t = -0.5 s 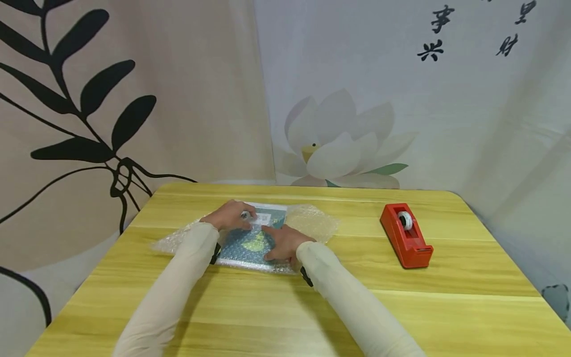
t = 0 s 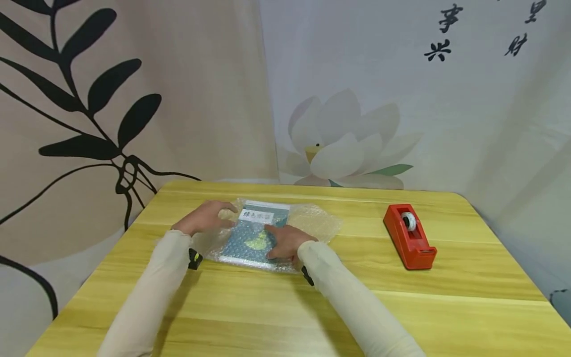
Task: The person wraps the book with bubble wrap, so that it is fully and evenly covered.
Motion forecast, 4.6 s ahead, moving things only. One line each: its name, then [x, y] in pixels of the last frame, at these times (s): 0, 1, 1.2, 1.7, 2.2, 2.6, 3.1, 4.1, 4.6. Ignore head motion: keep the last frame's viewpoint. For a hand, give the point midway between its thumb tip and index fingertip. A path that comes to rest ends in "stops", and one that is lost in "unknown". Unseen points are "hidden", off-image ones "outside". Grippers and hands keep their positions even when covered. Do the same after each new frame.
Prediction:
clear bubble wrap sheet: [257, 236] [255, 234] [255, 233] [254, 235] [257, 235] [263, 236] [269, 237] stops
left hand: [232, 219] [183, 226] [177, 221] [182, 223] [208, 232] [219, 243] [239, 247] [245, 247] [250, 244]

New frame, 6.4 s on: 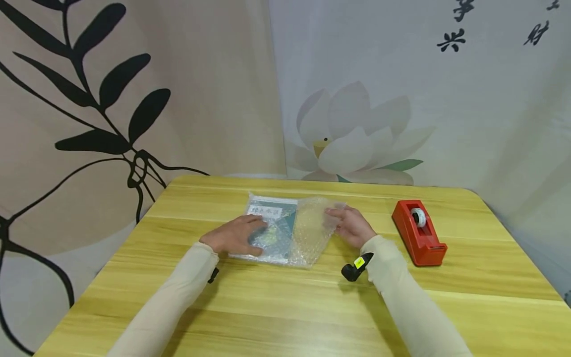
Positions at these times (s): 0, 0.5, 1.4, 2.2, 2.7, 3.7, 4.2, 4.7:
clear bubble wrap sheet: [282, 230] [281, 230] [272, 228] stops
right hand: [326, 207] [306, 209] [283, 213] [258, 233] [256, 235] [267, 235] [311, 239] [370, 235]

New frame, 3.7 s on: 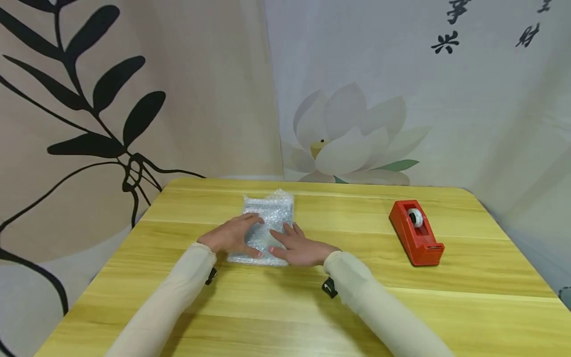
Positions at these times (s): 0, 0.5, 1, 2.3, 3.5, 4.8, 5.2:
strip of clear tape: hidden hidden hidden [425, 236] [426, 225] [437, 246] [435, 248]
right hand: [265, 238] [309, 242] [368, 236] [424, 243] [426, 226] [432, 251] [431, 257]

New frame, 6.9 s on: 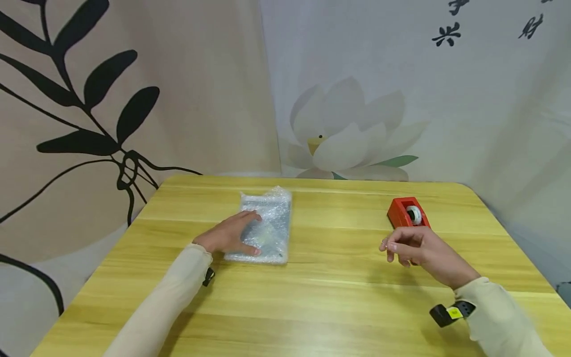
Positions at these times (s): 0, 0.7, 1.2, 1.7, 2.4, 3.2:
strip of clear tape: [382, 249] [322, 233] [282, 233] [262, 234] [252, 234] hidden
right hand: [381, 247] [317, 233] [279, 232] [261, 232] [249, 233] unknown

